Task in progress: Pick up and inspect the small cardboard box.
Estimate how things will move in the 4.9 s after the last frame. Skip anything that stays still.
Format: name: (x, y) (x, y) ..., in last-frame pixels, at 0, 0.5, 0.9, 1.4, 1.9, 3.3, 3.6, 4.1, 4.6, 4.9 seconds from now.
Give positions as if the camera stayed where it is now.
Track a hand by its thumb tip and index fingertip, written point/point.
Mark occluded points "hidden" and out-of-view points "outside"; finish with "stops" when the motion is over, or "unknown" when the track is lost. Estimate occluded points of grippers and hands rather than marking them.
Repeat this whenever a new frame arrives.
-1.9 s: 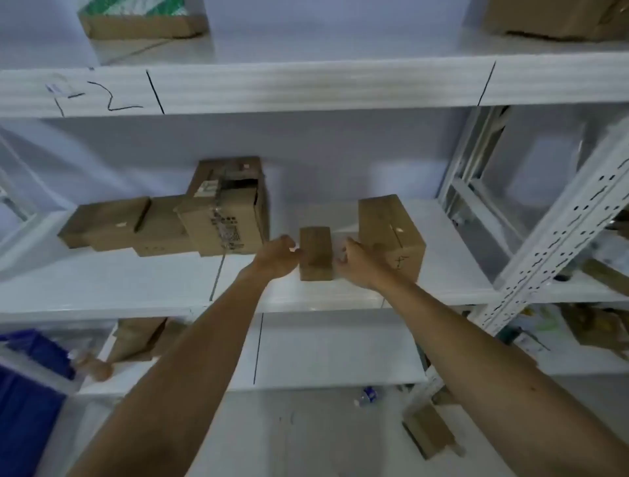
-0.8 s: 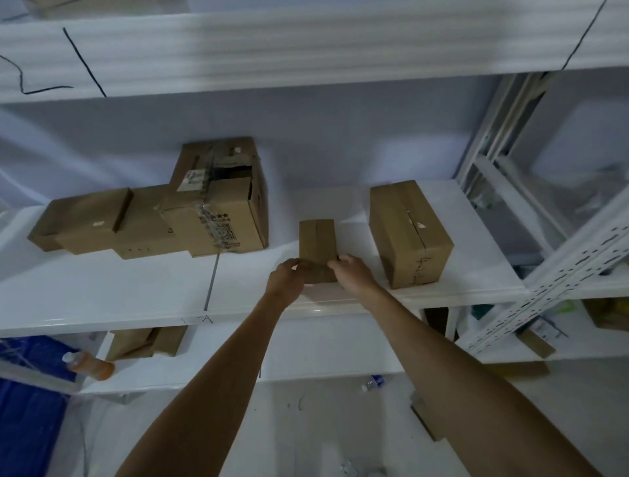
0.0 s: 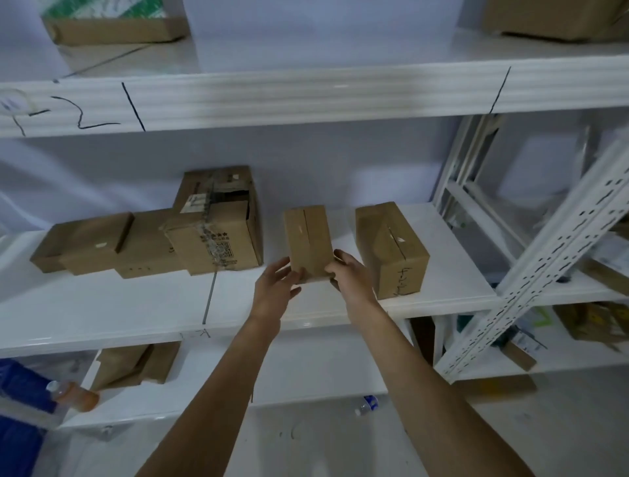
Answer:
small cardboard box: (309, 242) (316, 226) (325, 229) (327, 229) (310, 228) (322, 233) (318, 234) (326, 237) (330, 242) (323, 236)
left hand: (301, 271)/(294, 260) (298, 265)/(295, 247) (300, 267)/(301, 253) (309, 264)/(312, 248) (315, 252)/(314, 245) (309, 267)/(309, 256) (308, 273)/(311, 262) (312, 276)/(308, 266) (333, 281)/(310, 267) (307, 275)/(317, 267)
right hand: (324, 269)/(324, 259) (333, 262)/(332, 240) (333, 260)/(332, 249) (325, 260)/(345, 248) (324, 263)/(330, 251) (331, 270)/(336, 257) (328, 264)/(332, 246) (339, 264)/(332, 252) (346, 269)/(334, 262) (333, 258)/(339, 250)

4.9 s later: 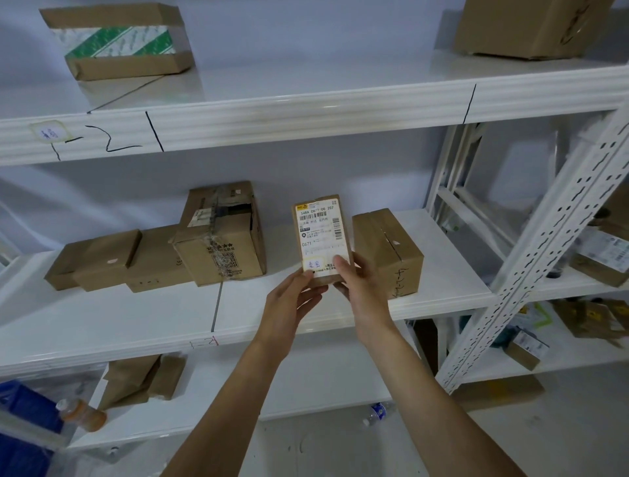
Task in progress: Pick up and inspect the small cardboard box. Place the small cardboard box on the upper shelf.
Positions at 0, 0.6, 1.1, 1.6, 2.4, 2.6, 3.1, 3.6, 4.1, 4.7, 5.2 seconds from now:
small cardboard box: (322, 240) (315, 235) (313, 230) (318, 207) (317, 212) (318, 212) (321, 210) (316, 213) (317, 218) (282, 222) (152, 255)
left hand: (309, 276)/(318, 269) (294, 273)/(307, 270) (296, 269)/(293, 251) (292, 264)/(286, 238) (290, 266)/(285, 240) (292, 267)/(287, 240) (294, 264)/(289, 238) (294, 247)/(292, 232) (300, 245)/(293, 233) (267, 260)/(261, 241) (139, 296)/(141, 274)
right hand: (333, 259)/(338, 253) (316, 268)/(334, 250) (324, 263)/(326, 240) (348, 248)/(343, 220) (350, 251)/(343, 225) (351, 250)/(344, 224) (353, 246)/(345, 223) (338, 237)/(337, 223) (331, 239)/(327, 228) (302, 246)/(301, 227) (191, 277)/(186, 254)

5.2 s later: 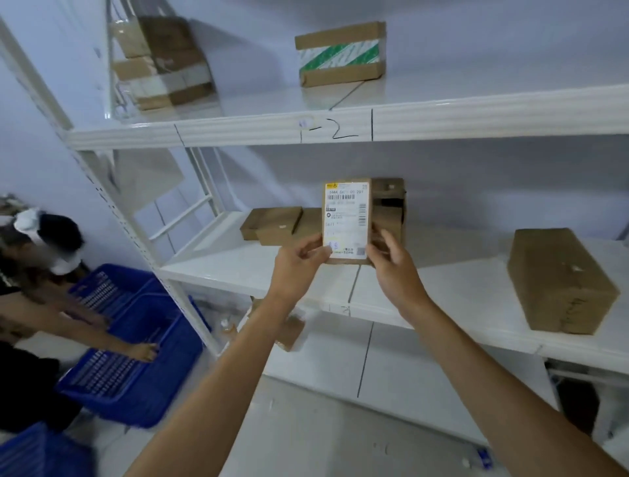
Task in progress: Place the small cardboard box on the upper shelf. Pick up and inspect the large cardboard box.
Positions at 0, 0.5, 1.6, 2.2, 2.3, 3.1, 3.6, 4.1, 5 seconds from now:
small cardboard box: (347, 220) (218, 216) (141, 75) (159, 87) (165, 93) (165, 97) (166, 98) (166, 98) hidden
left hand: (328, 249)/(330, 234) (184, 246)/(189, 229) (103, 110)/(109, 87) (113, 97)/(136, 90) (118, 95)/(142, 102) (126, 92)/(141, 92) (120, 100)/(145, 101) (294, 166)/(305, 177) (512, 258)/(519, 263)
right hand: (367, 244)/(365, 226) (223, 244)/(226, 222) (145, 103)/(147, 76) (139, 90)/(158, 89) (143, 87)/(164, 101) (145, 90)/(154, 109) (171, 107)/(188, 101) (333, 166)/(342, 166) (573, 282)/(587, 282)

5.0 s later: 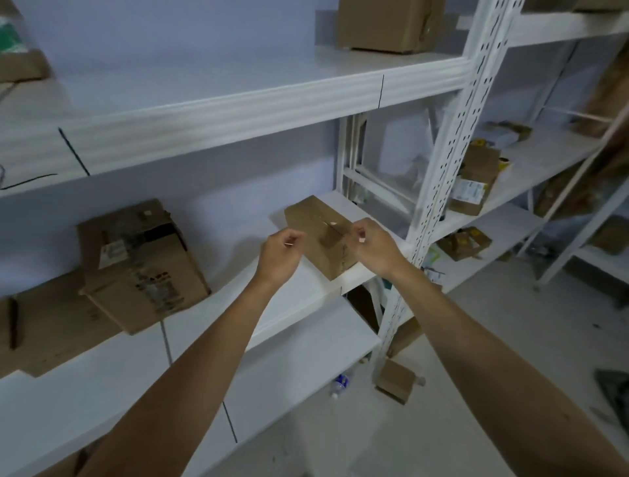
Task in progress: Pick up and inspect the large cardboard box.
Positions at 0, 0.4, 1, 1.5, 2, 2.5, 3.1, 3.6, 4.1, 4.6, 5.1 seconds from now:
large cardboard box marked 4-2-2003: (322, 236) (322, 236) (320, 237) (297, 247) (275, 235) (266, 238) (281, 232) (287, 253) (287, 246) (277, 233) (284, 234)
left hand: (302, 240)/(308, 241) (317, 231)/(309, 242) (312, 244)/(310, 244) (287, 258)/(289, 251) (267, 271)/(258, 257) (264, 280)/(251, 264) (293, 258)/(282, 265) (283, 268)/(286, 272) (271, 266)/(274, 266) (257, 282)/(259, 271) (279, 282)/(259, 270)
right hand: (345, 238)/(349, 233) (347, 231)/(367, 216) (339, 232)/(337, 232) (318, 243)/(311, 244) (307, 261)/(302, 239) (303, 274)/(302, 246) (294, 284)/(297, 248) (310, 277)/(309, 246) (326, 236)/(316, 247) (325, 253)/(312, 243) (326, 249)/(311, 242)

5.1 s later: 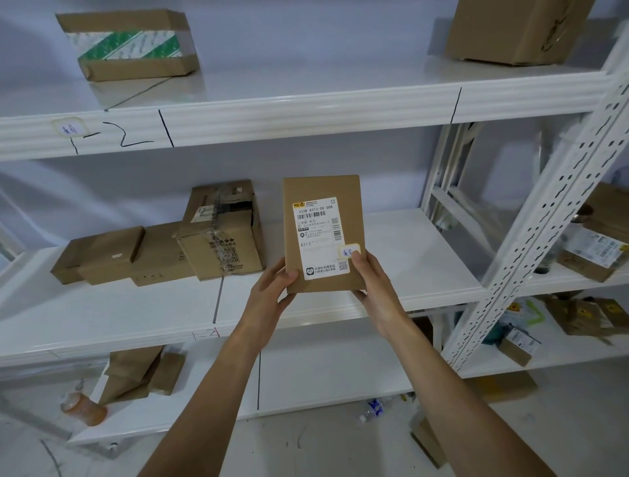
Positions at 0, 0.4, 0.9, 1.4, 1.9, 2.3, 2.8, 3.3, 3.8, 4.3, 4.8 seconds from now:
large cardboard box marked 4-2-2003: (324, 233) (338, 236) (326, 233) (303, 240) (320, 231) (327, 235) (328, 239) (325, 245) (330, 245) (321, 243) (318, 240)
left hand: (299, 273)/(293, 259) (331, 273)/(309, 259) (293, 268)/(304, 261) (266, 260)/(290, 259) (290, 268)/(290, 260) (296, 273)/(291, 258) (289, 291)/(284, 266) (289, 298)/(281, 272) (293, 296)/(284, 270) (285, 292)/(282, 271) (288, 276)/(287, 265)
right hand: (351, 256)/(348, 248) (368, 257)/(357, 257) (348, 258)/(352, 246) (304, 279)/(344, 248) (345, 258)/(351, 246) (356, 266)/(355, 249) (364, 281)/(363, 255) (363, 290)/(361, 261) (367, 291)/(364, 262) (357, 283)/(354, 258) (347, 270)/(340, 253)

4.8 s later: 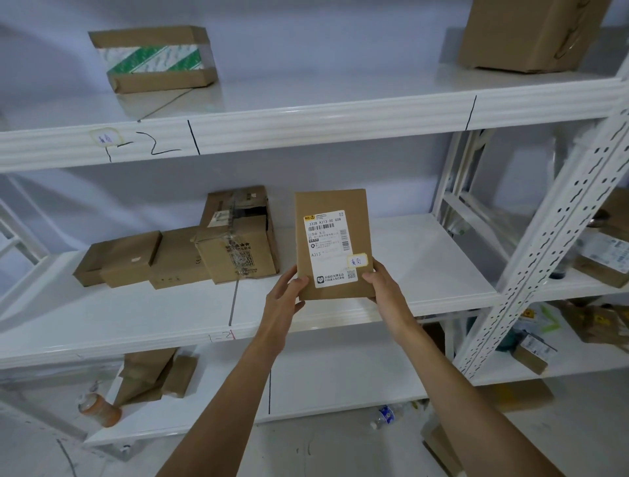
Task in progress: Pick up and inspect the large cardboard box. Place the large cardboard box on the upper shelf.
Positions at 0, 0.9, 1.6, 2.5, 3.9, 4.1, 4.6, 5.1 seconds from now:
large cardboard box marked 4-2-2003: (334, 244) (285, 252) (180, 271) (82, 270) (64, 49) (79, 62) (78, 65) (72, 61)
left hand: (305, 279)/(303, 268) (249, 292)/(253, 280) (129, 321)/(155, 310) (37, 315)/(71, 299) (30, 72)/(47, 61) (43, 87)/(43, 62) (45, 95)/(43, 96) (41, 94)/(22, 83)
right hand: (363, 273)/(355, 257) (323, 287)/(316, 264) (230, 318)/(223, 285) (107, 324)/(133, 283) outside/(110, 72) (84, 6)/(136, 83) (116, 65)/(138, 80) (115, 46)/(155, 55)

